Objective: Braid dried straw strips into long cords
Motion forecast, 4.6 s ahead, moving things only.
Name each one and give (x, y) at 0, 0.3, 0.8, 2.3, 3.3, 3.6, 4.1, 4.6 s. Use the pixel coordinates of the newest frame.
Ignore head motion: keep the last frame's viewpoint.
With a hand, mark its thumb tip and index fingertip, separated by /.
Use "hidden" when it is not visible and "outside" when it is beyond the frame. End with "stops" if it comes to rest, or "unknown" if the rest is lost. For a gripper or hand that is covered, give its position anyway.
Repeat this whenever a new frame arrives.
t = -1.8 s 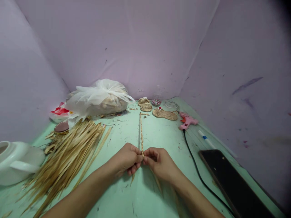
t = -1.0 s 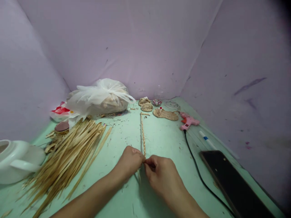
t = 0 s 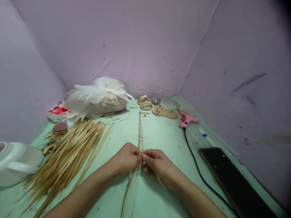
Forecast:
dried straw strip: hidden hidden (85, 164) (111, 189) hidden hidden hidden hidden
left hand: (141, 161)/(138, 164) (137, 161)/(135, 166) (98, 132)/(97, 136) (135, 158)/(134, 163) (145, 167)/(147, 161) (149, 180)/(151, 170) (147, 166)/(150, 160) (143, 161)/(146, 159)
right hand: (142, 153)/(142, 161) (140, 157)/(143, 163) (140, 156)/(142, 164) (140, 156)/(140, 160) (146, 159)/(146, 161) (142, 155)/(144, 160) stops

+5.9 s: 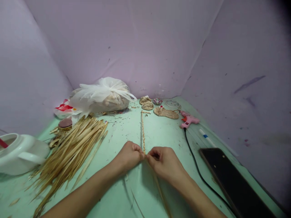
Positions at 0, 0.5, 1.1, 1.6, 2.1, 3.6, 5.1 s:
left hand: (143, 158)/(142, 160) (143, 160)/(144, 160) (146, 159)/(144, 162) (141, 160)/(140, 165) (146, 175)/(151, 167) (142, 160)/(138, 163) (139, 162)/(136, 165)
right hand: (148, 156)/(148, 163) (147, 170)/(141, 165) (144, 155)/(142, 155) (145, 158)/(145, 161) (142, 156)/(143, 157) (145, 158)/(144, 160) (141, 160)/(144, 162)

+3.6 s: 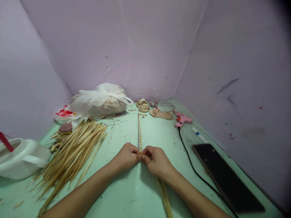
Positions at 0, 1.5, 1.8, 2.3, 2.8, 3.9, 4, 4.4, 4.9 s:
dried straw strip: (92, 160) (92, 160) (90, 164) (85, 171) (100, 167) (124, 193) (135, 191) (138, 189) (140, 190)
left hand: (140, 159)/(136, 161) (137, 160)/(134, 163) (128, 155)/(128, 159) (102, 138)/(101, 139) (120, 145)/(119, 148) (136, 159)/(133, 165) (137, 159)/(134, 165) (140, 158)/(132, 165) (145, 157)/(144, 158)
right hand: (143, 156)/(142, 158) (139, 158)/(142, 159) (138, 157)/(141, 161) (137, 156)/(140, 161) (137, 156)/(140, 160) (139, 158)/(140, 159) (140, 158)/(141, 159) (141, 157)/(142, 156) (142, 156)/(145, 156)

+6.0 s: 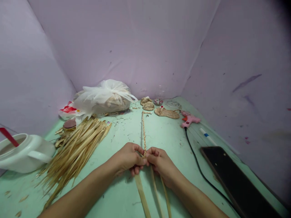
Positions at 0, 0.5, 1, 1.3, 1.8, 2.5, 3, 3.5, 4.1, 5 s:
left hand: (147, 163)/(146, 159) (145, 162)/(144, 155) (147, 157)/(144, 160) (146, 159)/(143, 159) (148, 157)/(145, 160) (149, 157)/(145, 160) (145, 158)/(145, 161) (146, 161)/(145, 165) (145, 163)/(144, 163) (147, 160)/(145, 164)
right hand: (144, 156)/(147, 158) (145, 154)/(149, 157) (145, 156)/(148, 157) (145, 154)/(149, 158) (146, 154)/(149, 156) (146, 156)/(148, 157) (147, 155)/(147, 157) (154, 161)/(153, 165) (150, 167)/(148, 173) (144, 160)/(146, 165)

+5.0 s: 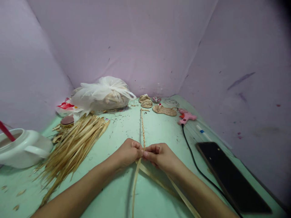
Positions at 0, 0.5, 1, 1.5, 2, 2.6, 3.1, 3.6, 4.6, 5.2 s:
left hand: (145, 155)/(143, 158) (138, 158)/(137, 164) unknown
right hand: (142, 154)/(144, 159) (142, 153)/(144, 156) (142, 153)/(144, 155) (143, 155)/(145, 156) (151, 156)/(149, 159) (144, 178)/(140, 172) (143, 151)/(145, 154) (142, 156)/(146, 157) (140, 156)/(144, 161) (148, 157)/(145, 161)

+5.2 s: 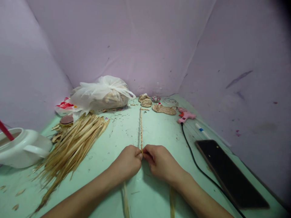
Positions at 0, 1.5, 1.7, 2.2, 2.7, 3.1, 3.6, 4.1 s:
left hand: (142, 158)/(139, 164) (142, 157)/(137, 164) (139, 158)/(136, 167) (138, 176)/(141, 168) (149, 167)/(143, 168) (147, 157)/(145, 163) (140, 162)/(135, 166) (143, 162)/(140, 166)
right hand: (148, 155)/(145, 159) (139, 156)/(142, 159) (139, 157)/(141, 160) (139, 157)/(142, 159) (138, 157)/(143, 161) (139, 158)/(142, 160) (149, 160)/(147, 164) (144, 173)/(146, 180)

